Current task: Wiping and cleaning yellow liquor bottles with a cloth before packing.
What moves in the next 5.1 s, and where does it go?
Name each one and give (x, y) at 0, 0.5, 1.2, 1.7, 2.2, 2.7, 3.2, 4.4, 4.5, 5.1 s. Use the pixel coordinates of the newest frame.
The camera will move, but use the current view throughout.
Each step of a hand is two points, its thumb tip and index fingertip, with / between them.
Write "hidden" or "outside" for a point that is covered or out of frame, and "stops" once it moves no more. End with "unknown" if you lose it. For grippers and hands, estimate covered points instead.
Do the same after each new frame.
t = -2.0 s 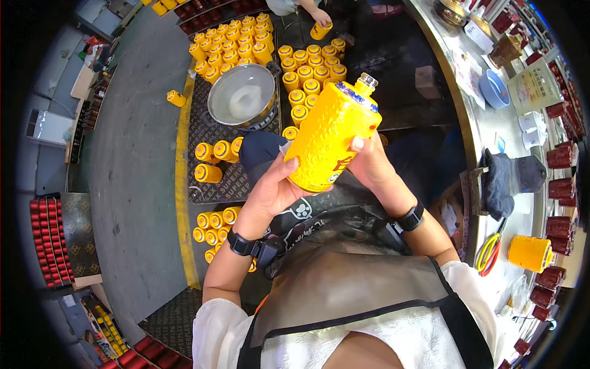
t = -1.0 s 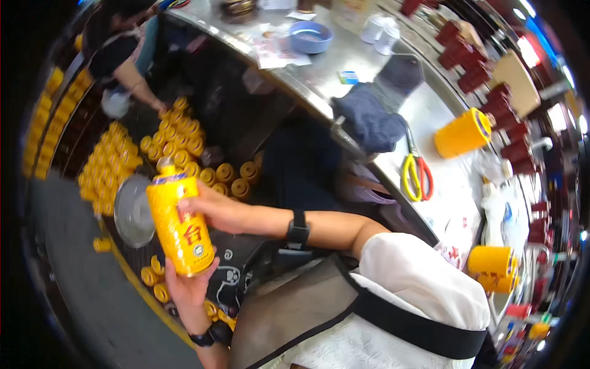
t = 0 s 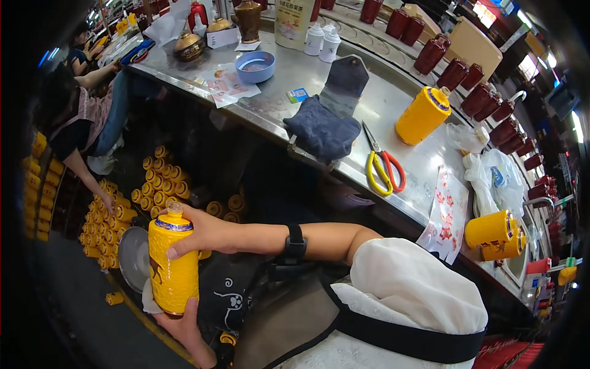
yellow liquor bottle: (173, 263) (177, 252) (176, 262) (175, 266) (172, 268) (172, 272) (172, 275) (179, 274) stops
small white wiping cloth: (150, 297) (158, 298) (158, 302) (161, 306) (160, 304) (162, 301) hidden hidden hidden hidden
left hand: (189, 300)/(151, 282) (202, 284)/(153, 280) (201, 289)/(156, 286) (200, 293)/(158, 290) (201, 295)/(161, 289) (181, 301)/(167, 283) (162, 302)/(185, 281) (166, 302)/(192, 279) stops
right hand: (170, 256)/(160, 219) (176, 227)/(167, 203) (176, 225)/(164, 215) (175, 229)/(162, 217) (172, 231)/(159, 220) (163, 241)/(151, 226) (171, 259)/(151, 234) (171, 264)/(161, 233) (172, 263)/(161, 233) (177, 269)/(160, 236)

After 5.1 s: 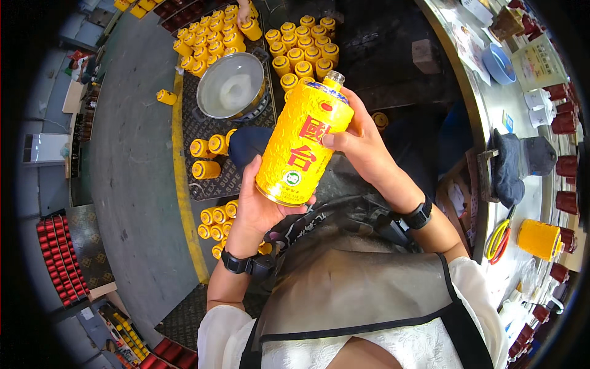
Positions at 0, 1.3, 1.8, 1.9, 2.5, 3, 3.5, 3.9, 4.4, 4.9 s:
yellow liquor bottle: (304, 143) (303, 144) (303, 144) (303, 144) (301, 143) (299, 157) (295, 155) (297, 154) (296, 156) (296, 162)
left hand: (248, 154)/(301, 157) (246, 159)/(297, 158) (247, 159)/(297, 158) (247, 159)/(297, 158) (246, 159)/(300, 159) (291, 153)/(265, 114) (291, 147)/(268, 114) (290, 145)/(268, 113) (288, 146)/(268, 116) (285, 150)/(269, 121)
right hand: (325, 138)/(328, 89) (324, 135)/(331, 88) (323, 136)/(330, 89) (323, 135)/(329, 89) (310, 147)/(328, 95) (293, 170)/(315, 104) (289, 165)/(313, 102) (288, 164)/(315, 102) (287, 165)/(314, 104) (286, 169)/(307, 112)

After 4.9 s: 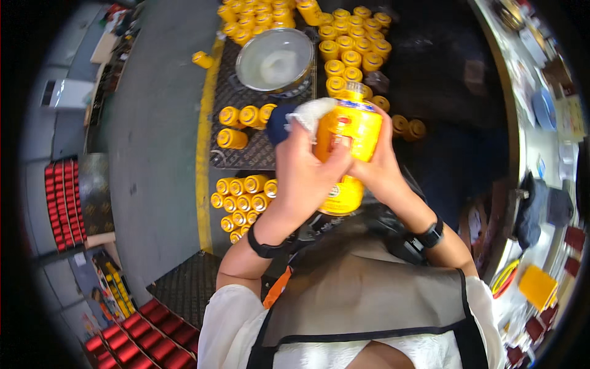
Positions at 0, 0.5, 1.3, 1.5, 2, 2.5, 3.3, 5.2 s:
yellow liquor bottle: (347, 155) (334, 157) (331, 162) (331, 161) (331, 160) (329, 164) (332, 165) (303, 146)
small white wiping cloth: (311, 113) (298, 120) (296, 124) (296, 124) (297, 124) (283, 129) (293, 134) hidden
left hand: (339, 141)/(328, 105) (328, 146)/(315, 112) (322, 146)/(311, 116) (322, 145)/(312, 116) (316, 143)/(310, 116) (314, 147)/(298, 117) (322, 148)/(314, 121) (289, 134)/(291, 120)
right hand: (335, 161)/(366, 105) (321, 165)/(353, 109) (322, 166)/(349, 112) (322, 165)/(348, 112) (322, 166)/(346, 113) (328, 167)/(343, 114) (347, 157)/(348, 115) (487, 7)/(489, 10)

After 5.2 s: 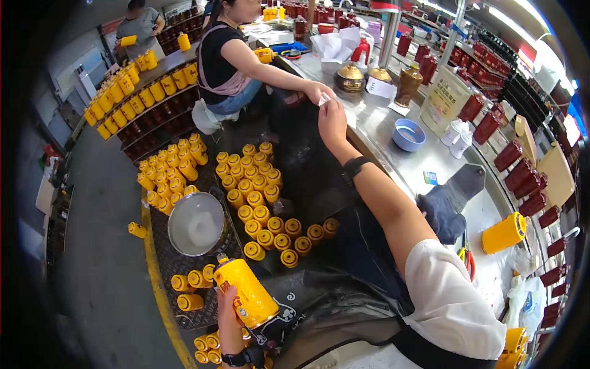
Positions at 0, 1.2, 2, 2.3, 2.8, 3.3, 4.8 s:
yellow liquor bottle: (245, 292) (226, 295) (225, 300) (225, 302) (225, 302) (239, 288) (248, 278)
small white wiping cloth: hidden (194, 299) (194, 304) (193, 303) (194, 304) (202, 293) (221, 289)
left hand: (232, 288)/(229, 276) (204, 291)/(207, 280) (207, 299)/(203, 283) (205, 301)/(203, 285) (204, 301)/(203, 284) (213, 293)/(212, 274) (267, 310)/(223, 273)
right hand: (325, 104)/(328, 105) (245, 300)/(234, 282) (247, 307)/(232, 286) (260, 313)/(230, 288) (251, 302)/(234, 288) (252, 285)/(240, 282) (265, 268)/(246, 273)

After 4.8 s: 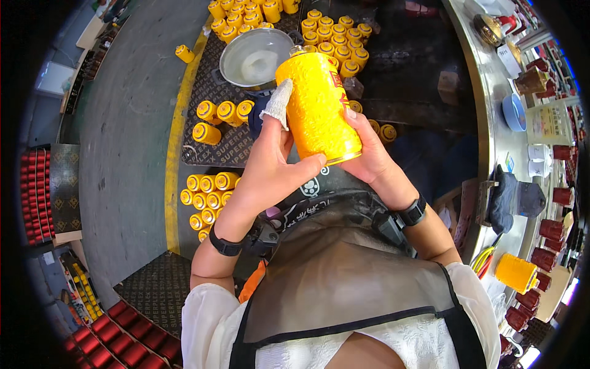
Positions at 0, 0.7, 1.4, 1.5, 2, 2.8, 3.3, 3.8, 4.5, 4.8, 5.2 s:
yellow liquor bottle: (319, 108) (319, 106) (317, 103) (317, 104) (322, 105) (301, 126) (223, 119) (132, 172) (144, 182) stops
small white wiping cloth: (278, 102) (280, 101) (281, 99) (281, 100) (281, 99) (248, 83) hidden hidden hidden hidden hidden
left hand: (322, 158)/(292, 85) (323, 153)/(293, 84) (323, 147)/(294, 83) (324, 147)/(295, 83) (320, 144)/(298, 81) (279, 99)/(272, 73) (197, 104)/(185, 93) (133, 185)/(118, 182) (136, 202)/(131, 199) (128, 212)/(130, 198) (146, 196)/(132, 197)

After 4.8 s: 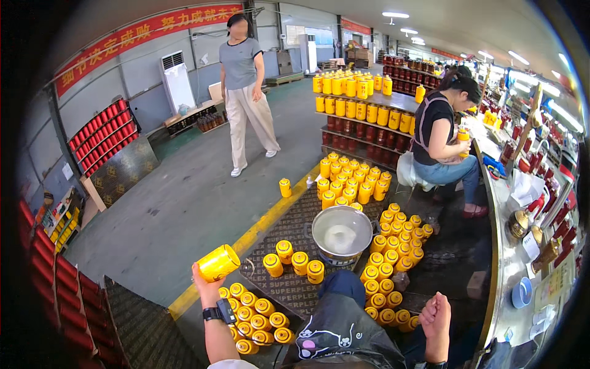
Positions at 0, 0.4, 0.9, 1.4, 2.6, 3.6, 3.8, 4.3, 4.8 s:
yellow liquor bottle: (218, 263) (220, 264) (213, 254) (174, 224) (332, 279) (338, 294) (336, 295) (344, 299) (360, 302)
left hand: (197, 267)/(202, 260) (218, 271)/(202, 260) (208, 258)/(200, 248) (172, 236)/(155, 220) (320, 261)/(324, 257) (329, 274)/(329, 270) (325, 274)/(326, 270) (335, 276)/(332, 273) (352, 283)/(355, 280)
right hand: (441, 294)/(436, 305) (441, 294)/(436, 305) (449, 294)/(445, 305) (480, 294)/(474, 306) (494, 313)/(492, 310) (484, 294)/(484, 286) (471, 287)/(470, 279) (477, 284)/(474, 277) (505, 319)/(504, 316)

